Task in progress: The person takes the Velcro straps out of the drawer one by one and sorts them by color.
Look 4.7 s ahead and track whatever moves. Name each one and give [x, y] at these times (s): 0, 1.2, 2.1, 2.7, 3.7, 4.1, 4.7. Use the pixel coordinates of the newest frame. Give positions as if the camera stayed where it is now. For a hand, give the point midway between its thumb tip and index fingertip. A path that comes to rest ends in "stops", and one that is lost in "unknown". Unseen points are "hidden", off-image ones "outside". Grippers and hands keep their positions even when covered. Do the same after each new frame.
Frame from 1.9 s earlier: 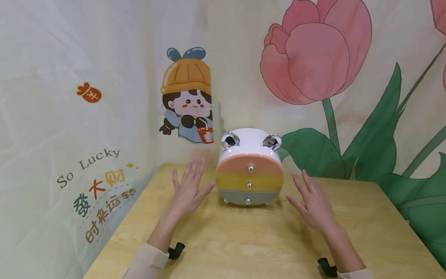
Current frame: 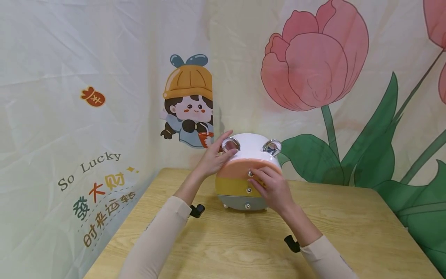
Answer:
orange drawer with silver knob: [248, 169] [249, 169] [249, 172] [249, 175] [250, 180] stops
right hand: [237, 176] [237, 175] [238, 181] [238, 186] [238, 192] stops

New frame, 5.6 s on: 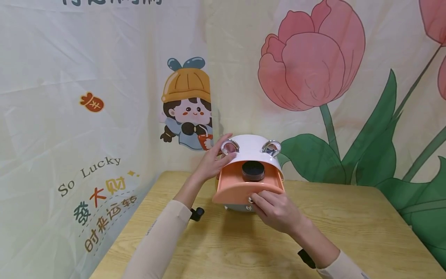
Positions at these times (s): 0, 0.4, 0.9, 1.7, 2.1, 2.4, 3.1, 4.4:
black Velcro strap roll: [253, 168] [253, 168] [253, 168] [251, 170] [252, 171] [251, 171] [251, 173] [279, 151]
right hand: [237, 201] [237, 204] [235, 207] [241, 171] [241, 173] [241, 175] [239, 177] [269, 155]

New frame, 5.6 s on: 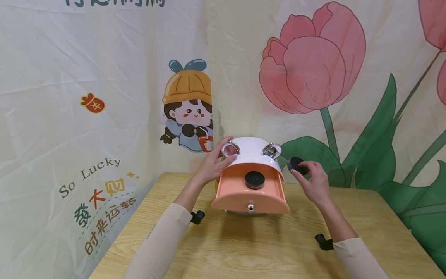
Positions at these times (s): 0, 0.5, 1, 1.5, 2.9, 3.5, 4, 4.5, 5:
black Velcro strap roll: [298, 165] [297, 179] [294, 188] [293, 193] [293, 199] [293, 205] stops
right hand: [282, 167] [281, 181] [278, 189] [277, 195] [277, 197] [272, 167] [264, 165] [252, 173] [245, 178]

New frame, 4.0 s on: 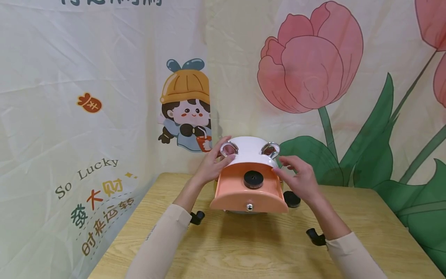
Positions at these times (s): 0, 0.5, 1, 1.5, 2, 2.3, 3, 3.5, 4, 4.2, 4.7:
black Velcro strap roll: [253, 179] [253, 179] [253, 179] [253, 179] [253, 180] [253, 179] [255, 181] [258, 178] [261, 173] [265, 170] [277, 160]
right hand: [263, 165] [251, 172] [244, 177] [240, 180] [239, 183] [241, 184] [242, 187] [246, 184] [249, 180] [252, 176] [265, 165]

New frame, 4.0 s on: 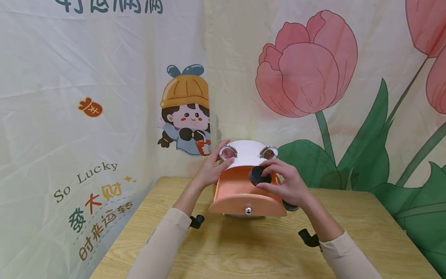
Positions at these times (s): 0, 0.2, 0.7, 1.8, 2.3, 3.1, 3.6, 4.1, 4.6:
black Velcro strap roll: [260, 176] [264, 173] [276, 163] [291, 169] [294, 177] [301, 187] [306, 193] [309, 198] [308, 202]
right hand: [248, 182] [251, 179] [263, 168] [275, 172] [279, 179] [285, 188] [290, 194] [294, 199] [293, 202]

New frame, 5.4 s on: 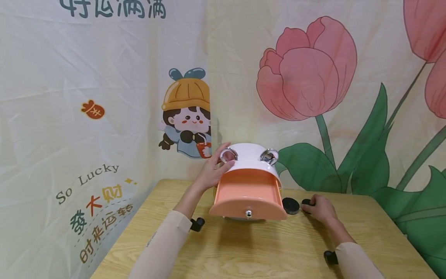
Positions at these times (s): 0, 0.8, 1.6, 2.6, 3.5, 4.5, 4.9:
orange drawer with silver knob: [248, 198] [248, 198] [248, 198] [248, 198] [248, 196] [247, 188] [247, 185]
right hand: [294, 204] [278, 174] [262, 171] [240, 195] [234, 217] [235, 199] [235, 194]

